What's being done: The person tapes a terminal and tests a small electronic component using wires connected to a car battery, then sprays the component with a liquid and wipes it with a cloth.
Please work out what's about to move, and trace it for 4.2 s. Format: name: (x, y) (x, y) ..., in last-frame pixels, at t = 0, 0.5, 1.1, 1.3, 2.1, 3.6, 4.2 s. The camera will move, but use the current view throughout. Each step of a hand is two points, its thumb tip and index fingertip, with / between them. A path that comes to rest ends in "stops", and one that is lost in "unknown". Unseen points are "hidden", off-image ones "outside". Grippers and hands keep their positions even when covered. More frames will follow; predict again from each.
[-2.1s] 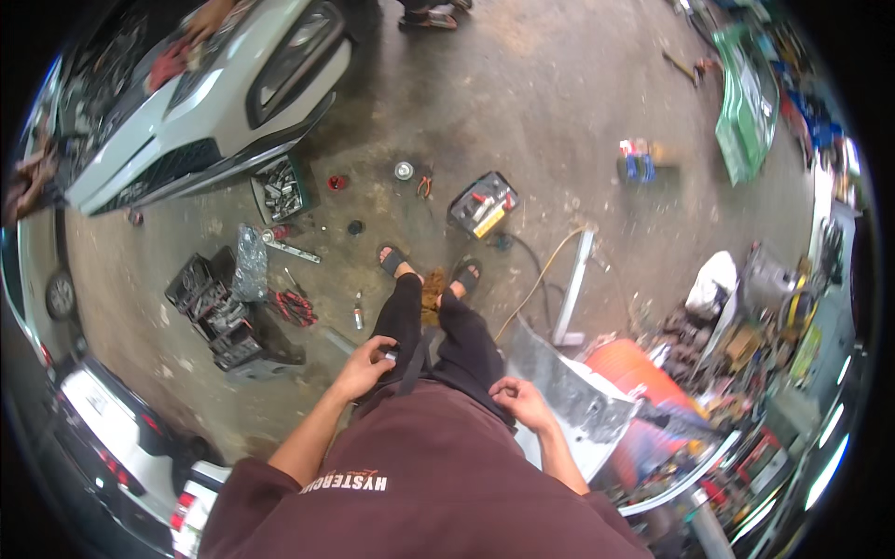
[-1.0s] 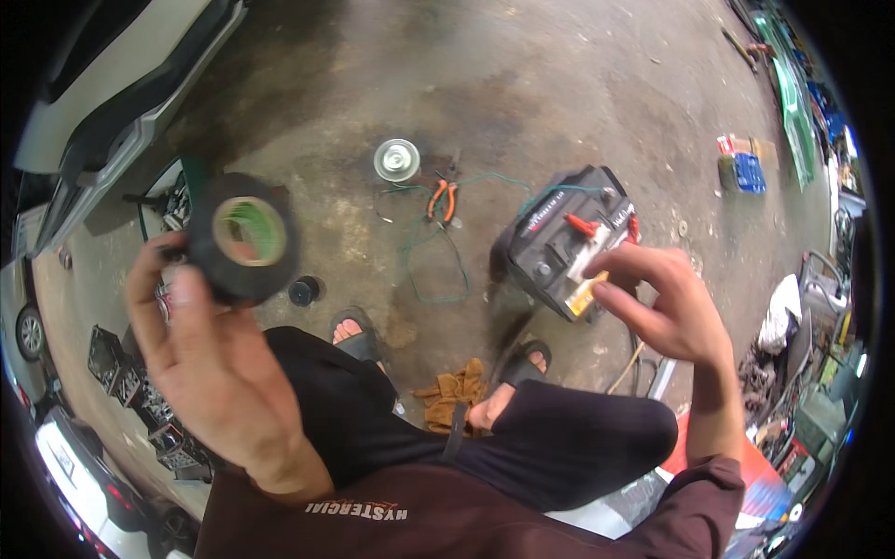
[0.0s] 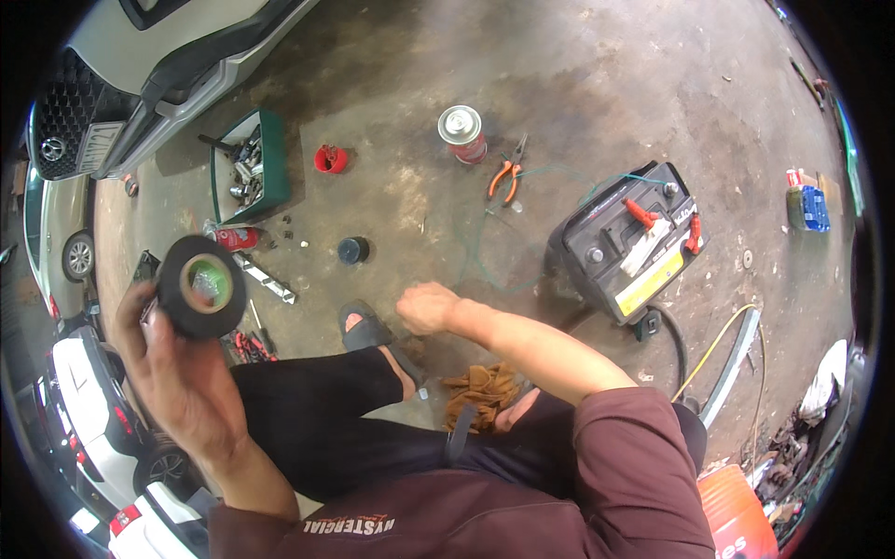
black electrical tape roll: (203, 286) (239, 248) (247, 240) (248, 236) (252, 166) (333, 172) (331, 167)
short green wire with metal terminal: (422, 259) (410, 280) (361, 211) (337, 180) (318, 203) (359, 134) (356, 132)
left hand: (141, 320)/(138, 276) (199, 234)/(206, 204) (242, 212)/(252, 193) (246, 200)/(257, 183) (249, 162)/(261, 140) (316, 158)/(310, 146) (322, 155)/(315, 137)
right hand: (413, 316)/(414, 313) (424, 250)/(431, 244) (344, 209)/(353, 207) (287, 163)/(297, 157) (258, 166)/(270, 130) (344, 149)/(341, 136) (338, 143)/(335, 129)

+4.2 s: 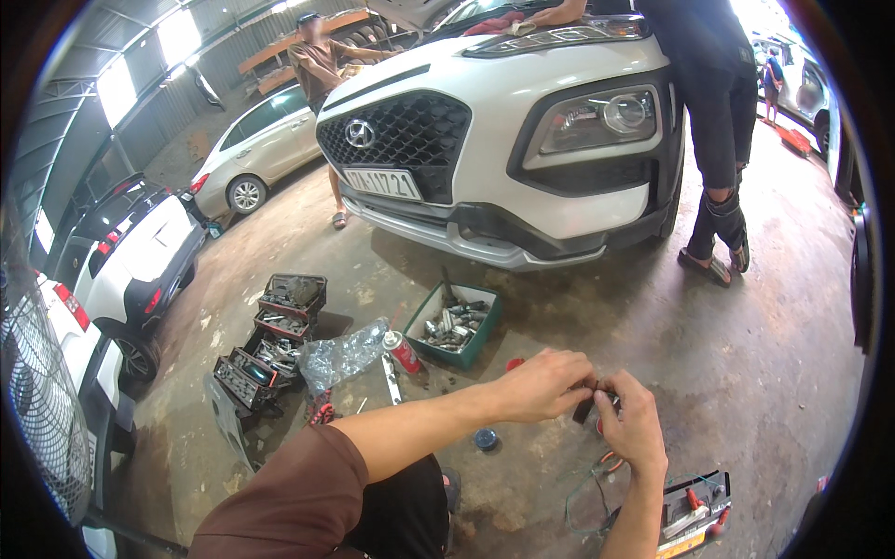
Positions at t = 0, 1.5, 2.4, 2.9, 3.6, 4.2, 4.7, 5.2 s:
black electrical tape roll: (585, 405) (601, 366) (590, 363) (584, 381) (587, 389) (575, 372) (600, 386) (583, 370)
short green wire with metal terminal: (604, 395) (581, 452) (581, 448) (580, 448) (579, 447) (588, 463) (595, 477) (578, 451)
left hand: (585, 396)/(587, 383) (584, 391)/(580, 373) (583, 364)/(582, 334) (592, 403)/(589, 356) (589, 376)/(594, 360) (583, 364)/(585, 350) (589, 393)/(594, 362) (580, 399)/(584, 349)
right hand: (599, 396)/(603, 389) (599, 385)/(607, 381) (608, 371)/(610, 375) (604, 382)/(602, 388) (601, 387)/(601, 387) (582, 391)/(585, 389) (616, 383)/(612, 388) (595, 385)/(591, 384)

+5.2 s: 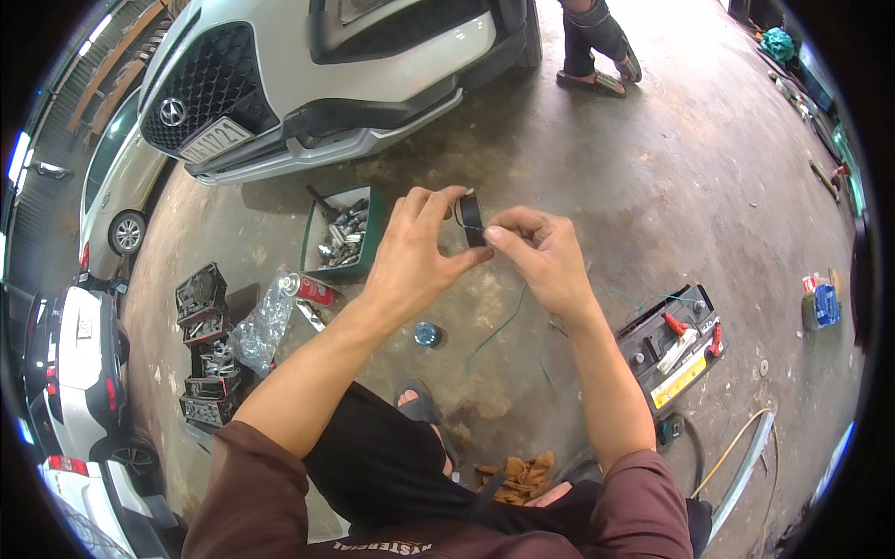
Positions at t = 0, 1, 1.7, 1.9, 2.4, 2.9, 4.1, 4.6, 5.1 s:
black electrical tape roll: (471, 221) (491, 267) (493, 223) (487, 231) (475, 247) (478, 206) (478, 270) (479, 214) (484, 253)
short green wire with metal terminal: (509, 319) (531, 311) hidden hidden hidden (526, 317) (524, 324) (523, 326) (502, 329)
left hand: (484, 256)/(462, 196) (493, 260)/(469, 231) (471, 224)/(467, 237) (465, 222)/(455, 245) (464, 220)/(452, 245) (469, 234)/(474, 227) (455, 226)/(461, 214) (473, 244)/(480, 190) (487, 265)/(478, 210)
right hand: (492, 233)/(488, 233) (502, 233)/(494, 235) (502, 233)/(500, 234) (497, 241)/(495, 234) (479, 244)/(483, 238) (488, 236)/(480, 235) (489, 241)/(487, 241) (494, 248)/(492, 247) (497, 245)/(499, 250)

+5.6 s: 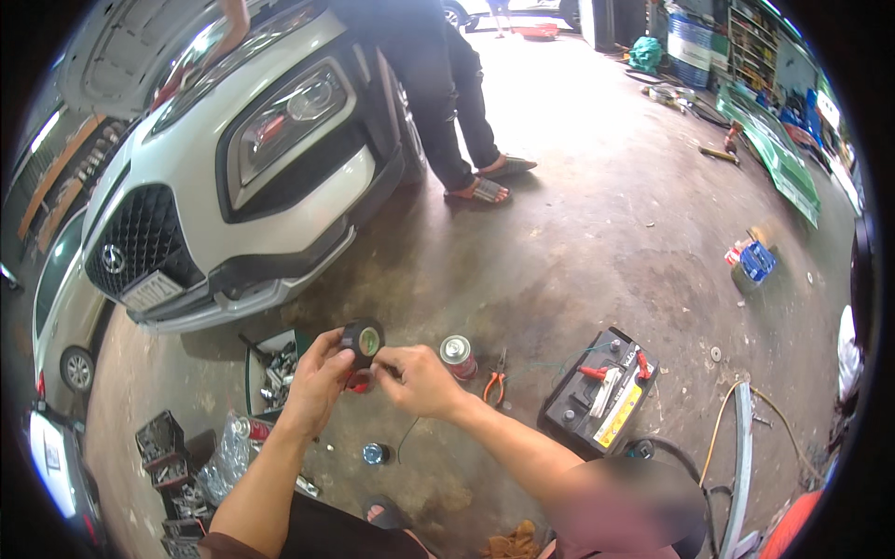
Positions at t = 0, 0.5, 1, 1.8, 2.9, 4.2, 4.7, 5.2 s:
black electrical tape roll: (362, 342) (370, 380) (397, 376) (409, 374) (419, 327) (401, 374) (385, 377) (358, 347)
short green wire with metal terminal: (411, 426) (399, 424) (421, 415) (456, 404) (422, 368) (407, 355) (441, 410) (458, 343)
left hand: (347, 352)/(352, 331) (381, 382)/(370, 346) (380, 370)/(380, 355) (396, 379)/(391, 373) (403, 368)/(397, 367) (378, 348)/(368, 341) (389, 363)/(386, 349) (414, 375)/(413, 367)
right hand: (376, 371)/(377, 369) (380, 360)/(382, 360) (390, 359)/(390, 357) (396, 352)/(407, 377) (423, 332)/(416, 328) (403, 356)/(407, 350) (397, 354)/(400, 351) (431, 313)/(428, 324)

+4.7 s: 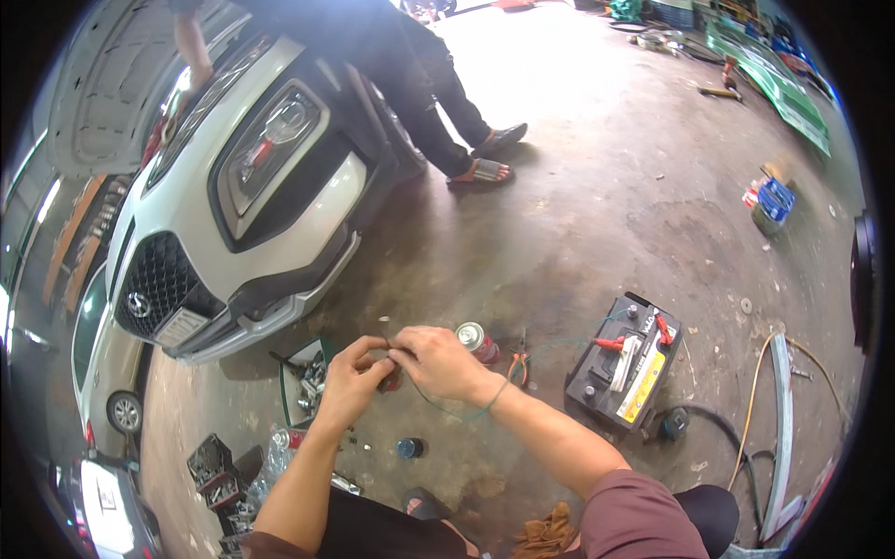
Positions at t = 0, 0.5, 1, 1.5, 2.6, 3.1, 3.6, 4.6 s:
black electrical tape roll: (390, 375) (356, 349) (336, 442) (461, 452) (467, 443) (459, 454) (391, 370) (435, 362)
short green wire with metal terminal: (436, 402) (455, 333) (474, 398) (512, 468) (530, 500) stops
black wire with small bulb: hidden hidden (536, 401) (536, 401) (536, 399) (532, 400) (437, 254) (416, 339)
left hand: (392, 360)/(390, 347) (415, 369)/(413, 362) (333, 438)/(327, 428) (469, 467)/(467, 446) (464, 445)/(467, 444) (457, 442)/(459, 440) (382, 337)/(388, 332) (412, 339)/(405, 319)
right hand: (397, 350)/(402, 347) (432, 305)/(433, 315) (414, 387)/(415, 392) (478, 426)/(485, 426) (564, 417)/(568, 413) (558, 423)/(569, 415) (451, 303)/(451, 303) (440, 336)/(437, 338)

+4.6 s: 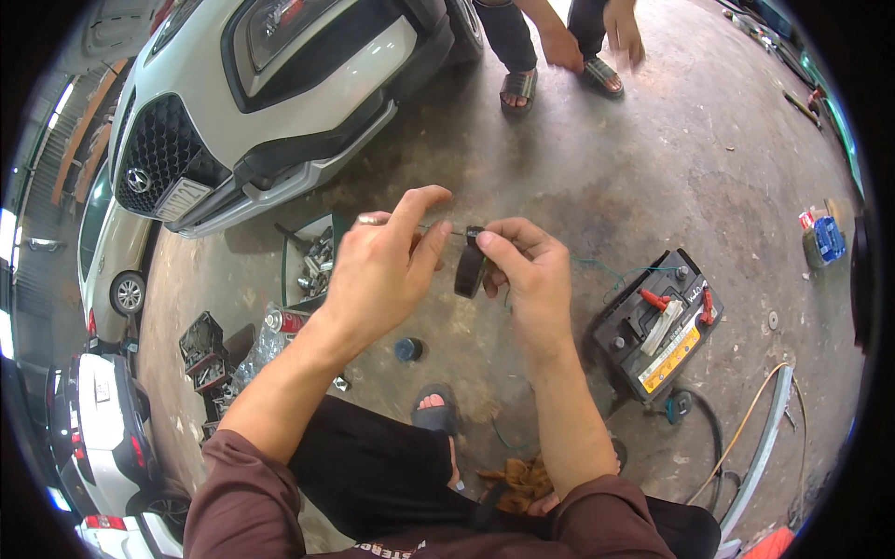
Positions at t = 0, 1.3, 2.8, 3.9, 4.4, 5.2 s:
black electrical tape roll: (470, 267) (448, 292) (458, 280) (432, 252) (442, 234) (435, 246)
black wire with small bulb: (450, 232) (450, 259) (426, 211) (386, 259) (412, 199) (466, 243)
left hand: (448, 232)/(442, 204) (442, 271)/(436, 258) (463, 268)/(461, 230) (370, 258)/(431, 213) (424, 280)/(401, 180) (435, 267)/(429, 243)
right hand: (484, 236)/(478, 237) (460, 275)/(460, 259) (478, 241)/(473, 245) (463, 292)/(470, 285) (458, 250)/(455, 253) (469, 244)/(465, 245)

